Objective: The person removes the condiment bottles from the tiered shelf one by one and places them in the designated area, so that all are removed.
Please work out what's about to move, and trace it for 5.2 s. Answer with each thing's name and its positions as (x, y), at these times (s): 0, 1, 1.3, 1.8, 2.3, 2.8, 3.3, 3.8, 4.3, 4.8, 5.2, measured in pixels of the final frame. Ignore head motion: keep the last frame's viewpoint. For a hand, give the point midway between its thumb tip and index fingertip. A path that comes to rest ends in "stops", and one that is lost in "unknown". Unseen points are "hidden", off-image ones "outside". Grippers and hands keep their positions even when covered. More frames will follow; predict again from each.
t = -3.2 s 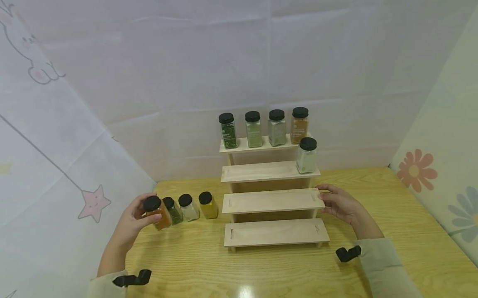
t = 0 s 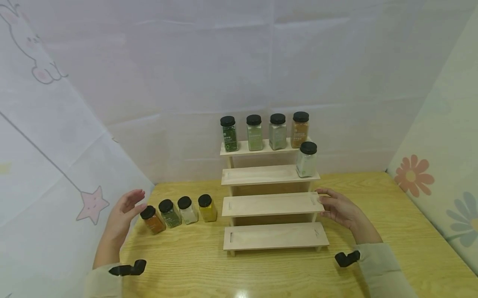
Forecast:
left hand: (138, 198) (193, 177) (212, 177) (233, 173) (249, 169) (262, 164) (277, 157) (291, 151) (303, 149) stops

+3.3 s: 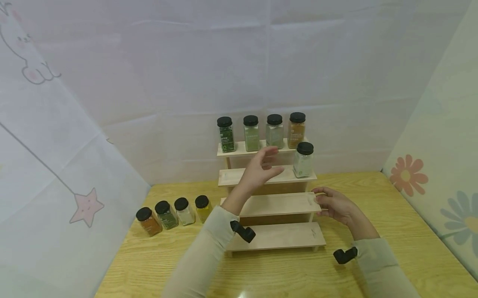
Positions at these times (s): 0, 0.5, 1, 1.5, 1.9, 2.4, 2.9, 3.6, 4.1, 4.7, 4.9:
white spice jar with black lid: (303, 160) (303, 160) (303, 160) (304, 160) (303, 160) (292, 165) (268, 174) (236, 185) (218, 194) (203, 203) (201, 206)
left hand: (275, 157) (288, 152) (300, 150) (303, 150) (303, 150) (294, 155) (269, 164) (235, 176) (217, 186) (200, 196) (198, 199)

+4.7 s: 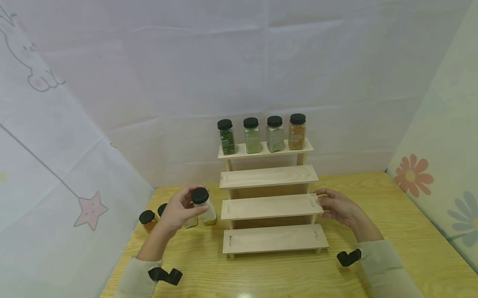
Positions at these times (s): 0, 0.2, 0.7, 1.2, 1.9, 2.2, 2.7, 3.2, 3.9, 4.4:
white spice jar with black lid: (204, 205) (202, 208) (201, 216) (203, 223) (204, 230) stops
left hand: (201, 198) (199, 201) (198, 210) (199, 217) (200, 223) (200, 224) (201, 225) (202, 225) (200, 217) (206, 180)

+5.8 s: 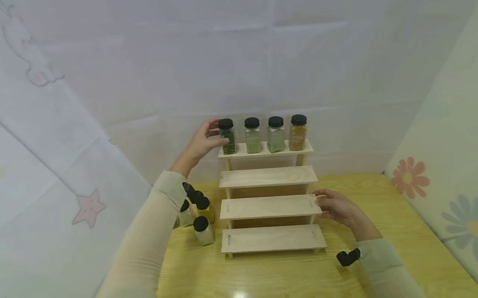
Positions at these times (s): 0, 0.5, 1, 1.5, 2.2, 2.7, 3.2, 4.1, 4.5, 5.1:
dark green herb jar with black lid: (227, 136) (227, 136) (223, 136) (214, 150) (180, 188) (174, 209) (176, 218) (184, 230) (183, 231) (186, 236)
left hand: (219, 129) (224, 126) (219, 126) (211, 141) (175, 179) (168, 201) (169, 211) (176, 222) (177, 224) (172, 204)

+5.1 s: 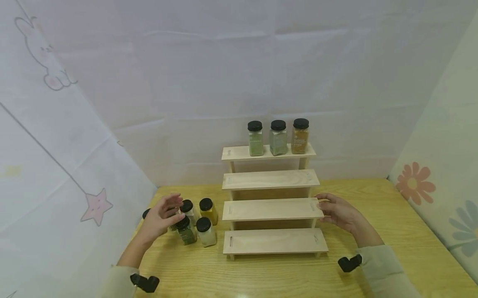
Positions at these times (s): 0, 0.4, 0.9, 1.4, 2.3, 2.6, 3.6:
left hand: (176, 204) (197, 180) (212, 155) (223, 140) (246, 128) (252, 128) (248, 132)

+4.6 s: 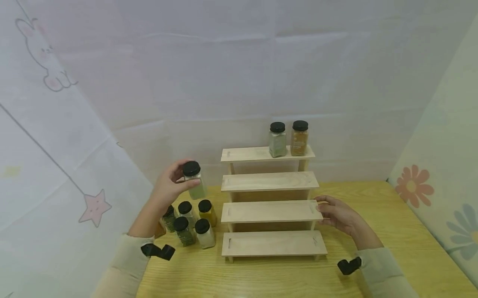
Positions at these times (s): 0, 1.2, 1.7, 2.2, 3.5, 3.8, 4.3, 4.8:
light green spice jar with black lid: (194, 180) (153, 221) (158, 226) (164, 231) (169, 236) stops
left hand: (192, 171) (147, 213) (152, 220) (157, 223) (161, 224) (162, 204) (190, 181) (209, 166)

